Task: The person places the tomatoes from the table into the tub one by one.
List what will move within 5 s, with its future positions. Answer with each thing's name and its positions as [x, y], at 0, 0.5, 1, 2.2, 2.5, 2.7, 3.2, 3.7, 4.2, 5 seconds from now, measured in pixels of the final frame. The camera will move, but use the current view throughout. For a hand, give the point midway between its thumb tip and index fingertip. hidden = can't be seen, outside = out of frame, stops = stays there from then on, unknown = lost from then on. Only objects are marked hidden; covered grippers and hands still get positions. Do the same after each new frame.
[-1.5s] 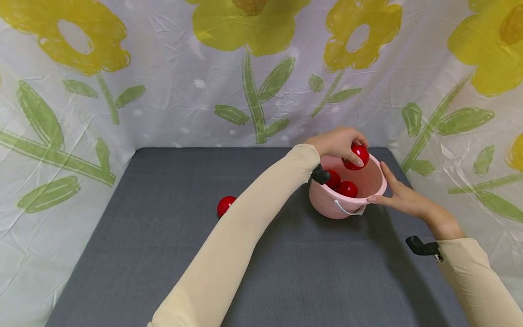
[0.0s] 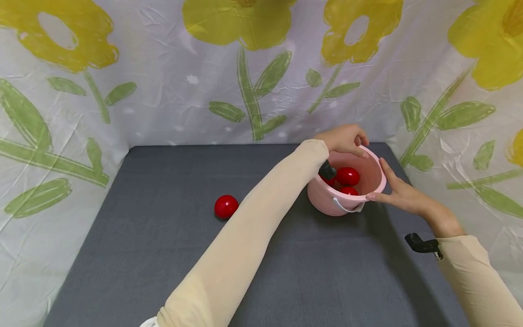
red tomato: [249, 216] [249, 216] [249, 216] [249, 216] [249, 216] [249, 216] [248, 215] [248, 215] [254, 206] [263, 182]
left hand: [361, 152] [345, 146] [314, 143] [255, 186] [253, 195] [252, 202] [253, 211] [253, 214] [258, 204] [268, 180]

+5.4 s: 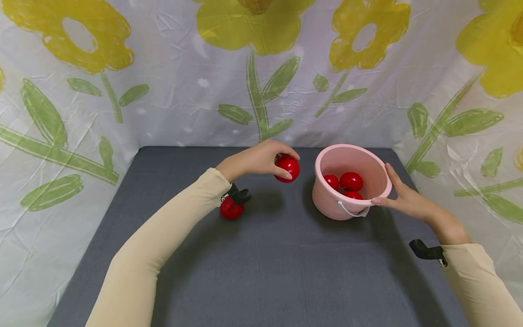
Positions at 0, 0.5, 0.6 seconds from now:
red tomato: [286, 168] [303, 163] [307, 161]
left hand: [290, 169] [307, 162] [311, 161]

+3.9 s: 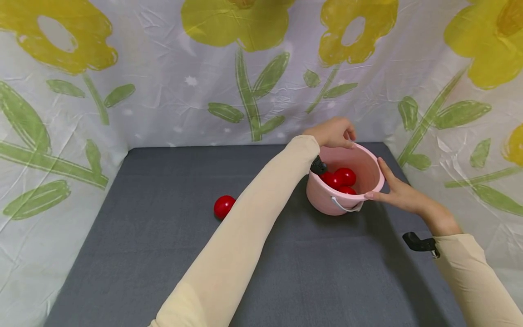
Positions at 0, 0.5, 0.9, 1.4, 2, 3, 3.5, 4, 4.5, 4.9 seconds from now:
red tomato: [225, 207] [225, 207] [225, 207] [225, 207] [225, 207] [225, 207] [222, 206] [225, 207] [233, 182] [245, 170]
left hand: [349, 145] [340, 140] [325, 135] [300, 144] [268, 155] [231, 196] [229, 203] [231, 206] [241, 184] [253, 171]

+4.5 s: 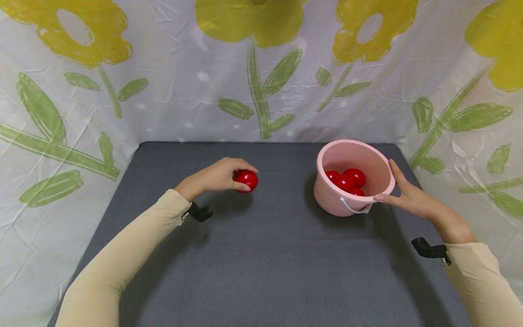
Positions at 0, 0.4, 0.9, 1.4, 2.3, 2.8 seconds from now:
red tomato: [246, 180] [259, 168] [281, 154] [304, 152] [342, 145] [351, 150]
left hand: [249, 181] [261, 168] [285, 155] [308, 152] [347, 147] [356, 151]

